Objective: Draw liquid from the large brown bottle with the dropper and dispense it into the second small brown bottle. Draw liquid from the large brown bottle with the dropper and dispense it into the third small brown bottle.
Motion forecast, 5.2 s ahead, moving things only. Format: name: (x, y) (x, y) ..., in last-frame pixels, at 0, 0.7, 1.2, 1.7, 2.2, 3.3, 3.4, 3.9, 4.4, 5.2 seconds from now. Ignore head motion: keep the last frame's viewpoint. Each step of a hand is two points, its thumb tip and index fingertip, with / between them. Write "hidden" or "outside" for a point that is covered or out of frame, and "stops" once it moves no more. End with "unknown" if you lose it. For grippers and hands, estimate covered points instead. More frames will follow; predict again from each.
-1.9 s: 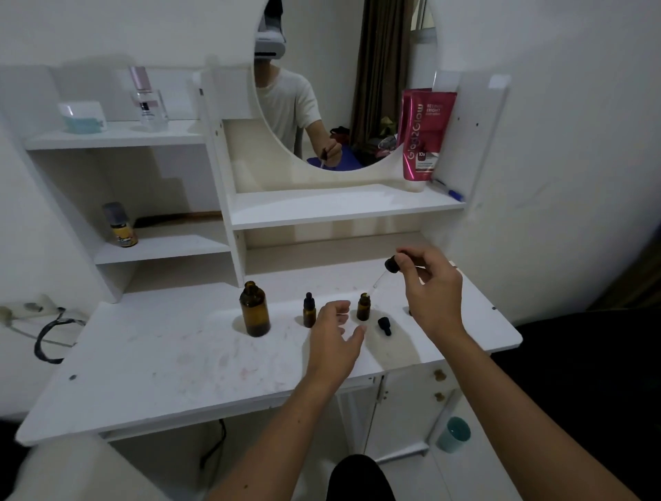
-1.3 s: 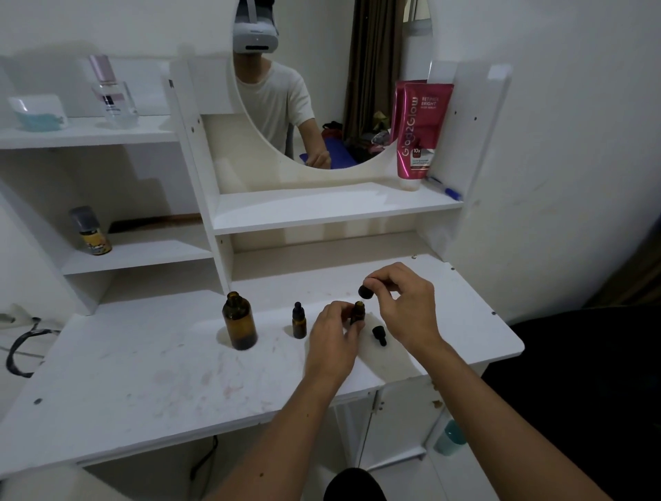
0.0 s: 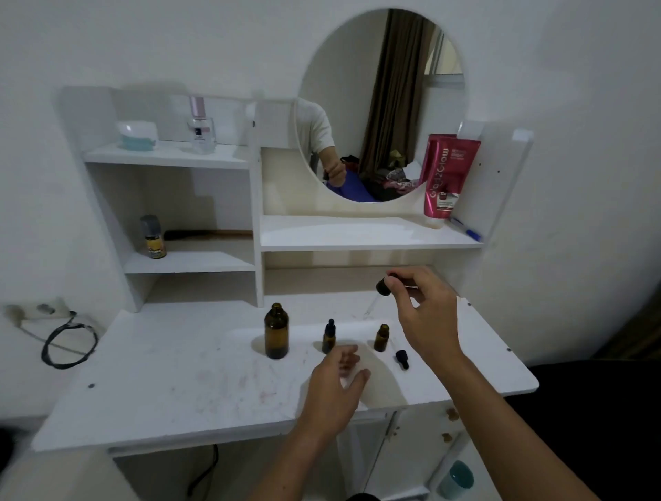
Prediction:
large glass dropper with black cap: (384, 286) (295, 272) (275, 305) stops
small black dropper cap: (402, 358) (402, 358) (402, 358) (402, 358) (402, 358) (408, 320) (401, 320) (382, 323) stops
left hand: (366, 369)/(355, 346) (284, 347)/(262, 324) (280, 343)/(265, 324) (280, 344)/(249, 325) (350, 357)/(334, 337) (380, 341)/(377, 329) (381, 341)/(377, 329) (378, 341)/(377, 332) stops
right hand: (392, 280)/(390, 275) (304, 266)/(301, 259) (277, 296)/(277, 287) (306, 299)/(309, 284) (405, 341)/(409, 335) (420, 323)/(416, 312) (413, 322)/(408, 312) (391, 322)/(380, 314) (381, 326)/(379, 315) (378, 323)/(386, 310)

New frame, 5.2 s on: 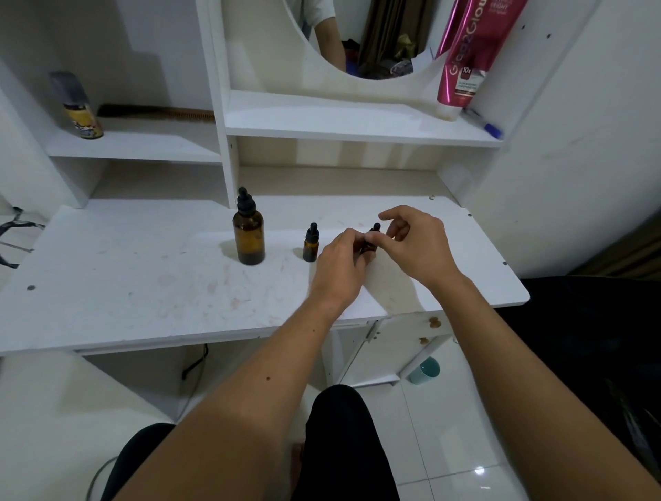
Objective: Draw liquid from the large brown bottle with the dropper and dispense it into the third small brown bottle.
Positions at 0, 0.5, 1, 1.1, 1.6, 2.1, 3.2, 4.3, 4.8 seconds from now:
large glass dropper with black cap: (246, 202) (246, 202) (246, 202) (246, 202) (246, 202) (246, 202) (281, 135) (465, 216) (451, 224)
left hand: (365, 252)/(367, 243) (366, 251)/(367, 244) (365, 252)/(366, 244) (364, 252)/(365, 244) (362, 266)/(344, 240) (255, 260)/(220, 236) (265, 254)/(226, 231) (434, 254)/(420, 233) (428, 252)/(423, 241)
right hand: (370, 230)/(381, 216) (384, 231)/(377, 215) (368, 234)/(379, 237) (367, 234)/(379, 237) (377, 232)/(386, 220) (255, 202)/(258, 183) (288, 128)/(287, 120) (469, 210)/(469, 208) (454, 217)/(454, 221)

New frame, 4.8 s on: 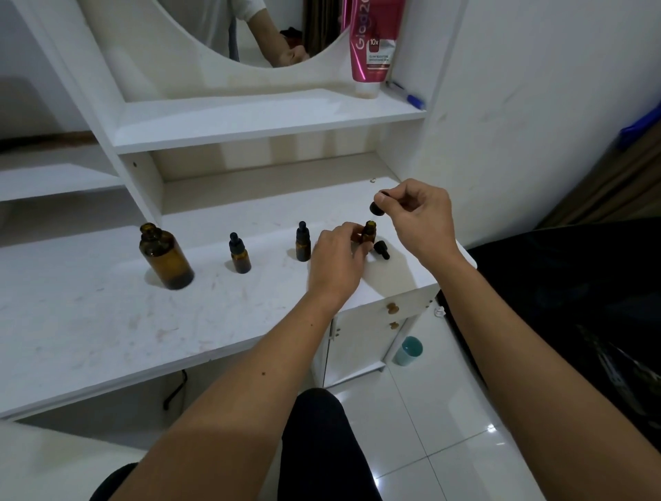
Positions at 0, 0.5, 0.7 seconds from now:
large glass dropper with black cap: (377, 208) (374, 206) (398, 193)
left hand: (366, 240)/(361, 229) (360, 255)/(347, 231) (361, 277)/(352, 253)
right hand: (379, 200)/(379, 205) (374, 200)/(374, 198) (398, 187)/(399, 184)

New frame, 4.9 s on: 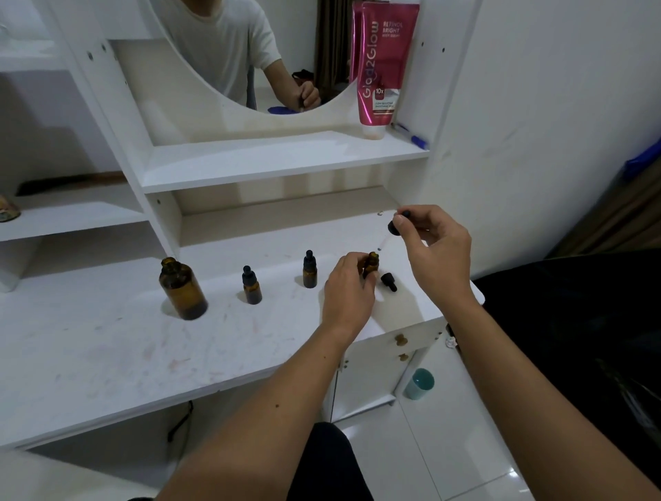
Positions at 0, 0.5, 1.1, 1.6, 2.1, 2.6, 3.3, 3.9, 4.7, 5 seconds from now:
large glass dropper with black cap: (396, 227) (379, 241) (377, 241) (367, 215) (224, 229) (163, 214) (164, 261) (158, 251) (340, 225) (390, 226)
left hand: (374, 269)/(370, 258) (372, 268)/(370, 260) (371, 268)/(370, 261) (357, 295)/(343, 272) (204, 326)/(197, 312) (191, 307)/(167, 284) (187, 306)/(171, 288) (186, 307)/(170, 290) (255, 329)/(243, 319) (339, 310)/(328, 288)
right hand: (401, 220)/(399, 217) (383, 234)/(381, 238) (381, 233)/(379, 239) (373, 205)/(371, 201) (230, 214)/(227, 209) (165, 201)/(167, 195) (163, 251)/(161, 256) (156, 240)/(156, 235) (348, 212)/(347, 209) (397, 216)/(395, 212)

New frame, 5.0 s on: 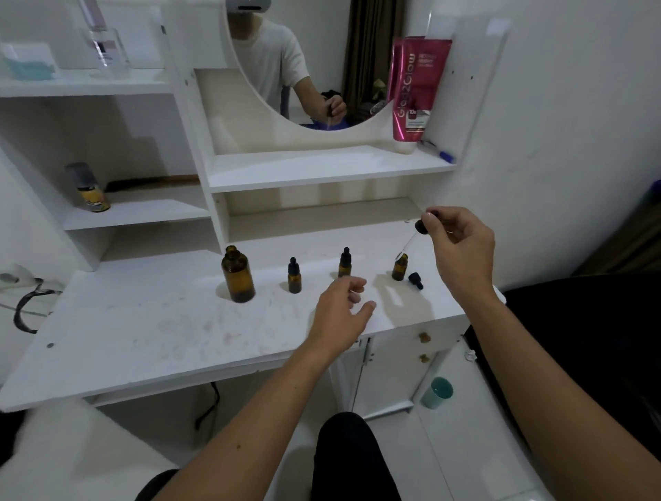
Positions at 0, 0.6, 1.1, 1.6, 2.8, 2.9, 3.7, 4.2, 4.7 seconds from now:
large glass dropper with black cap: (422, 226) (433, 223) (420, 230) (409, 240) (364, 223) (336, 224) (233, 208) (232, 248) (231, 247)
left hand: (373, 300)/(363, 282) (407, 274)/(393, 257) (402, 270)/(396, 262) (401, 270)/(397, 262) (358, 298)/(353, 282) (330, 300)/(325, 286) (242, 288)/(224, 272) stops
right hand: (430, 217)/(428, 215) (439, 216)/(438, 214) (425, 224)/(424, 221) (412, 232)/(409, 233) (368, 215)/(368, 213) (341, 215)/(340, 212) (235, 199)/(237, 194) (227, 243)/(230, 235) (246, 242)/(252, 228)

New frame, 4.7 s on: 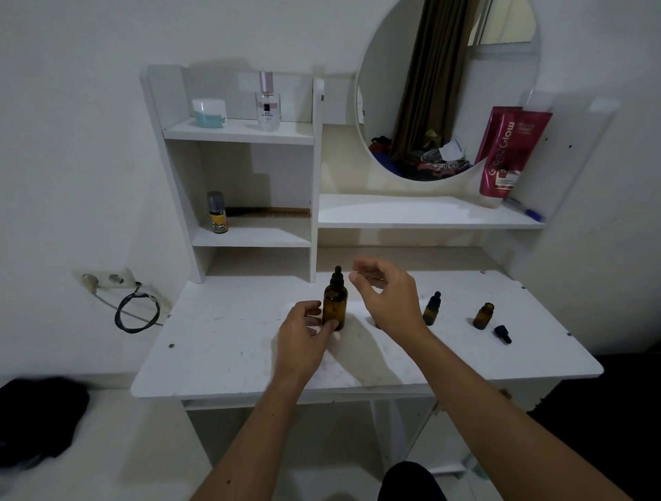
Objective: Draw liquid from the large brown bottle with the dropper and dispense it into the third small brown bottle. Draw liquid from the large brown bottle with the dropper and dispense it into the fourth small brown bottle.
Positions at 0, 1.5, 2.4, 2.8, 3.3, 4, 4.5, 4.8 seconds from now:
small black dropper cap: (502, 334) (511, 332) (506, 297) (494, 304) stops
left hand: (335, 321)/(318, 303) (490, 337)/(472, 309) (488, 320)/(485, 310) stops
right hand: (355, 275)/(359, 263) (516, 338)/(518, 339) (516, 300)/(511, 287) (499, 303)/(495, 291) (498, 304)/(497, 293) stops

